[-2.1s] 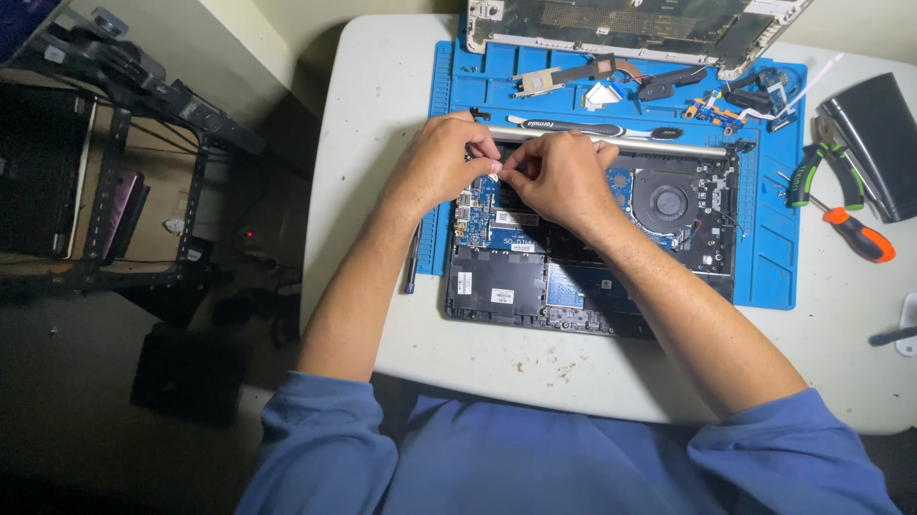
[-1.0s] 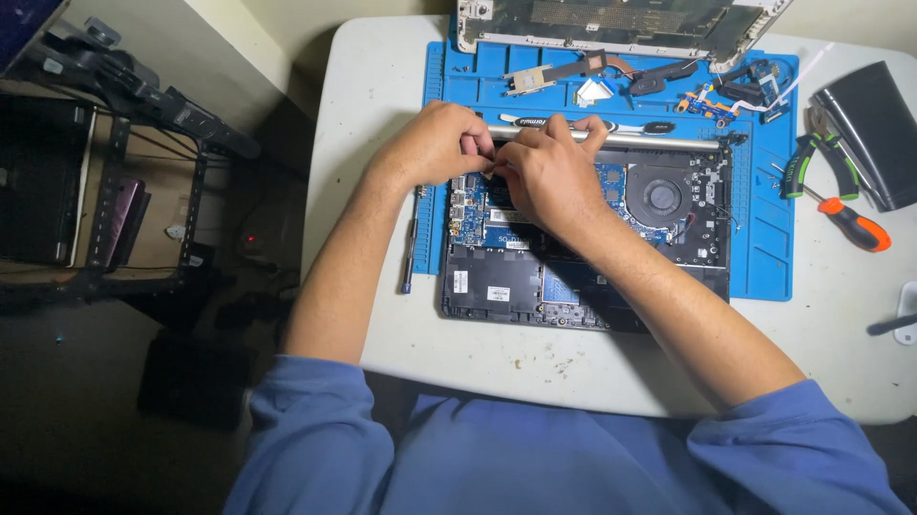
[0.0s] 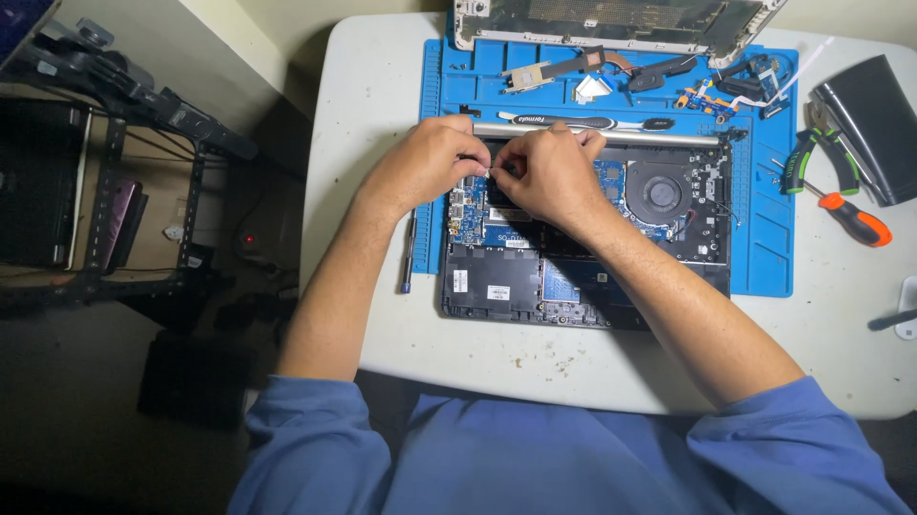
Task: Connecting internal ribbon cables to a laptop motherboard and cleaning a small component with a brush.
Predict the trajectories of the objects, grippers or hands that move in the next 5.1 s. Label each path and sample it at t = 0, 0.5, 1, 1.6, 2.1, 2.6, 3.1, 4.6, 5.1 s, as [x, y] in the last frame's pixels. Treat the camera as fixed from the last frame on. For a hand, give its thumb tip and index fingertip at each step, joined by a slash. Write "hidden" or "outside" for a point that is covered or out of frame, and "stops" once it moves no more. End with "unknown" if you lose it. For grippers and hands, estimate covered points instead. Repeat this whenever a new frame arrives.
small laptop cable with white connector: [486, 170] [487, 170] [484, 166] [483, 162] stops
left hand: [479, 169]/[483, 166] [484, 169]/[481, 168] [475, 157]/[480, 150] [456, 174]/[477, 162] [444, 173]/[466, 155] [451, 176]/[472, 156] [440, 174]/[471, 157] [446, 173]/[477, 153] [450, 173]/[476, 152]
right hand: [500, 176]/[505, 171] [500, 178]/[500, 174] [505, 182]/[506, 175] [639, 187]/[641, 204] [546, 196]/[542, 157] [488, 197]/[487, 151] [481, 194]/[485, 154] [478, 199]/[487, 152] [486, 196]/[487, 150]

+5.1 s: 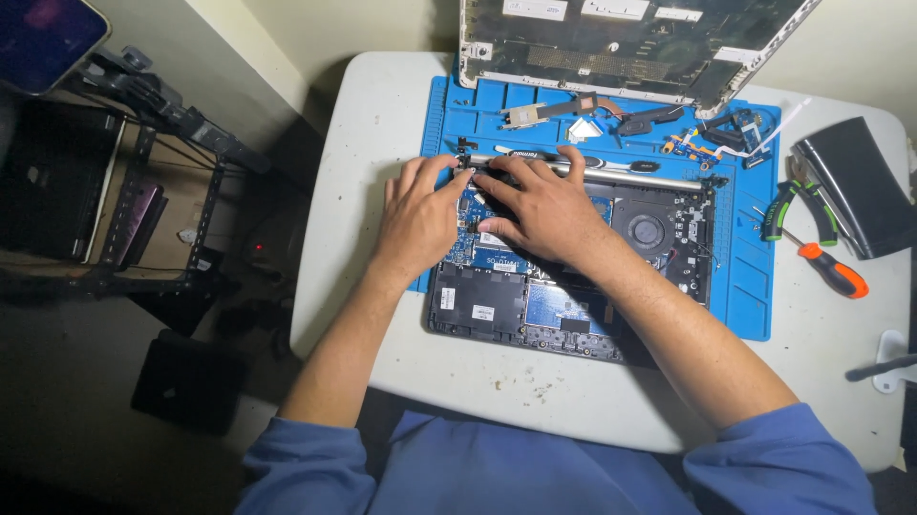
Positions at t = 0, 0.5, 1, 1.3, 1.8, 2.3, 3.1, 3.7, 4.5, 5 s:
left hand: [443, 199]/[469, 182] [458, 178]/[464, 174] [467, 178]/[471, 173] [463, 175]/[470, 169] [453, 181]/[475, 177] [442, 160]/[450, 146] [407, 191]/[432, 211] [396, 181]/[425, 165] [404, 216]/[421, 217] [468, 186]/[473, 201]
right hand: [476, 223]/[481, 181] [472, 226]/[478, 183] [474, 223]/[479, 180] [478, 223]/[485, 178] [563, 227]/[570, 186] [753, 207]/[764, 184] [853, 234]/[753, 257] [785, 240]/[815, 192] [771, 234]/[780, 238] [732, 225]/[787, 220]

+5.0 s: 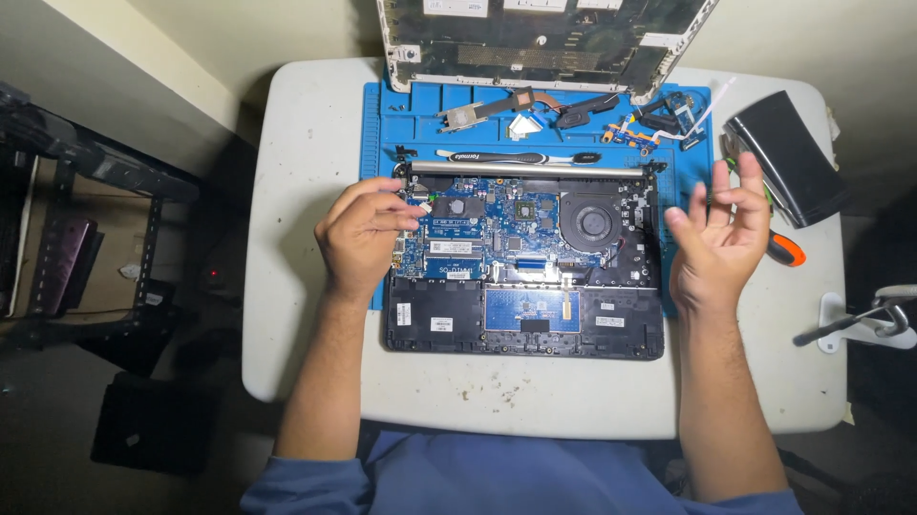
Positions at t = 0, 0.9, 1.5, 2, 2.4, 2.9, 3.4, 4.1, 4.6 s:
black wired laptop speaker assembly: [575, 119] [575, 119] [574, 117] [575, 117] [595, 103] [758, 37] [843, 116] [678, 249] [643, 281]
left hand: [404, 201]/[411, 217] [379, 196]/[363, 253] [385, 204]/[368, 254] [394, 206]/[368, 253] [396, 206]/[369, 253] [397, 208]/[365, 250] [387, 205]/[358, 248] [378, 279]/[357, 267] [515, 165]/[516, 154]
right hand: [671, 214]/[721, 204] [732, 234]/[676, 245] [575, 132]/[576, 94] [580, 129]/[579, 106] [597, 115]/[607, 87] [728, 47]/[756, 29] [834, 125]/[840, 96] [692, 263]/[662, 221] [665, 297]/[642, 248]

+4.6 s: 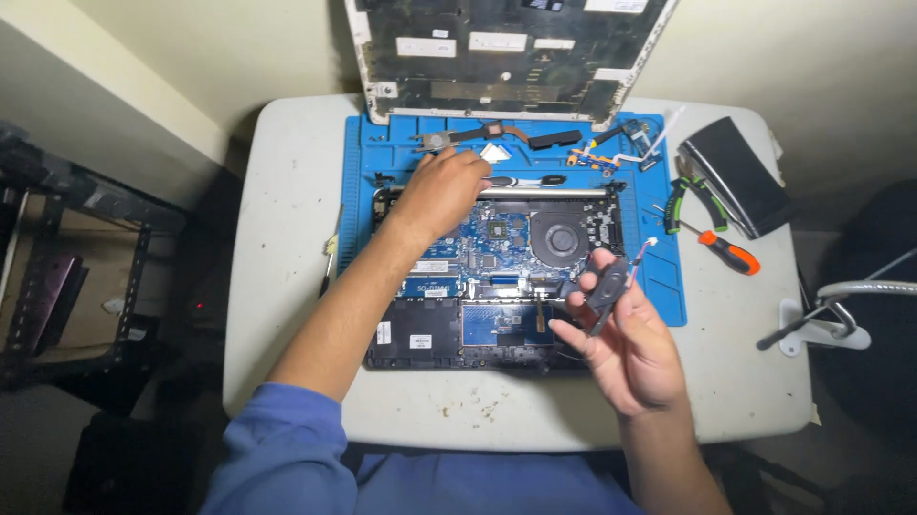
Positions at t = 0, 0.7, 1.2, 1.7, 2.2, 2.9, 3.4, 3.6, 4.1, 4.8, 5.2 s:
black and white toothbrush: [494, 182] [459, 262] [468, 314] [475, 314] [476, 317] [416, 266] [505, 330] [517, 337] [526, 340] [526, 336] [482, 323]
black wired laptop speaker assembly: [608, 289] [543, 278] [526, 283] [525, 284] [529, 280] [523, 293] [574, 295] [580, 301] [572, 308] [535, 324] [504, 332]
left hand: [486, 186]/[487, 176] [436, 279]/[458, 255] [421, 319]/[464, 300] [434, 318]/[472, 300] [425, 327]/[471, 306] [382, 286]/[404, 263] [468, 335]/[493, 315] [490, 346]/[509, 322] [495, 352]/[519, 328] [537, 341]/[513, 311] [499, 347]/[493, 323]
right hand: [624, 300]/[602, 257] [554, 283]/[542, 261] [539, 298]/[521, 270] [539, 300]/[522, 271] [538, 292]/[519, 267] [538, 303]/[517, 282] [609, 266]/[576, 293] [612, 272]/[558, 260] [595, 283]/[552, 273] [561, 295]/[512, 280] [551, 286]/[538, 293]

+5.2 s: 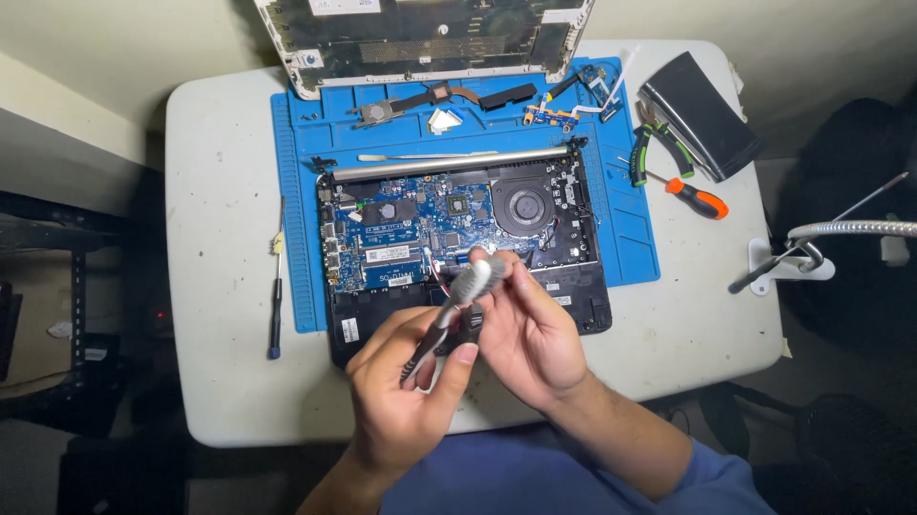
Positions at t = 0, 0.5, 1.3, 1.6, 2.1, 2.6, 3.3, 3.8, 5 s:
black and white toothbrush: [443, 322] [379, 366] [300, 315] [253, 271] [242, 263] [223, 279] [334, 378] [404, 368] [462, 340]
black wired laptop speaker assembly: [470, 323] [430, 360] [369, 349] [303, 320] [288, 308] [273, 302] [488, 326] [560, 276] [514, 295]
left hand: [465, 344]/[456, 318] [428, 387]/[419, 345] [357, 374]/[383, 343] [281, 339]/[340, 315] [266, 328]/[324, 306] [244, 324]/[295, 299] [436, 375]/[425, 359] [471, 392]/[461, 347] [447, 354]/[455, 332]
right hand: [516, 266]/[503, 277] [561, 250]/[543, 312] [551, 255]/[546, 311] [515, 280]/[504, 300] [508, 317]/[500, 322] [441, 365]/[441, 330] [571, 270]/[536, 254] [606, 248]/[583, 229] [530, 318]/[523, 285]

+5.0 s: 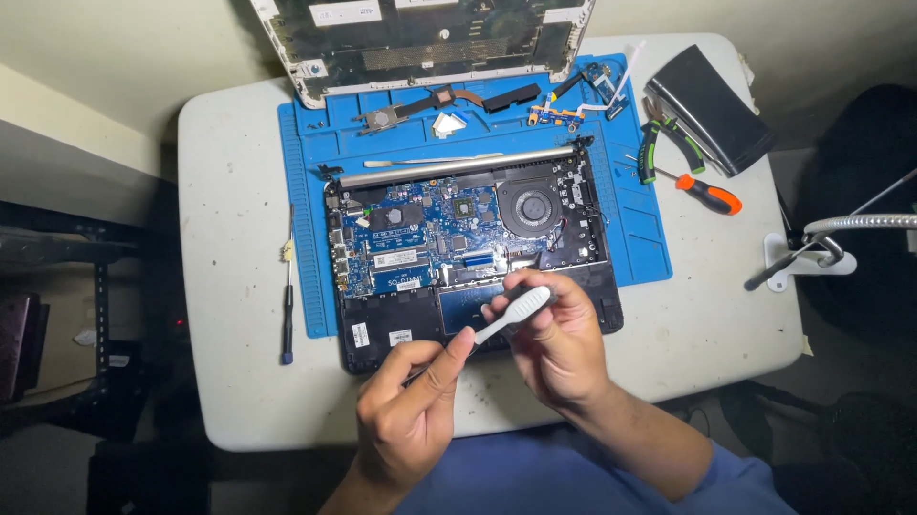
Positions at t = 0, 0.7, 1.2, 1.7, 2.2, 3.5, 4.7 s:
black and white toothbrush: [470, 342] [447, 343] [455, 338] [453, 342] [449, 335] [437, 343] [429, 338]
black wired laptop speaker assembly: [521, 296] [534, 268] [536, 268] [519, 281] [531, 274] [504, 294] [535, 276]
left hand: [456, 356]/[463, 334] [419, 357]/[437, 340] [434, 357]/[445, 333] [424, 358]/[442, 338] [421, 350]/[437, 330] [398, 355]/[426, 339] [411, 357]/[419, 331]
right hand: [539, 319]/[530, 286] [547, 274]/[533, 242] [549, 271]/[537, 249] [517, 290]/[512, 270] [535, 282]/[519, 262] [499, 293]/[484, 283] [540, 266]/[535, 260]

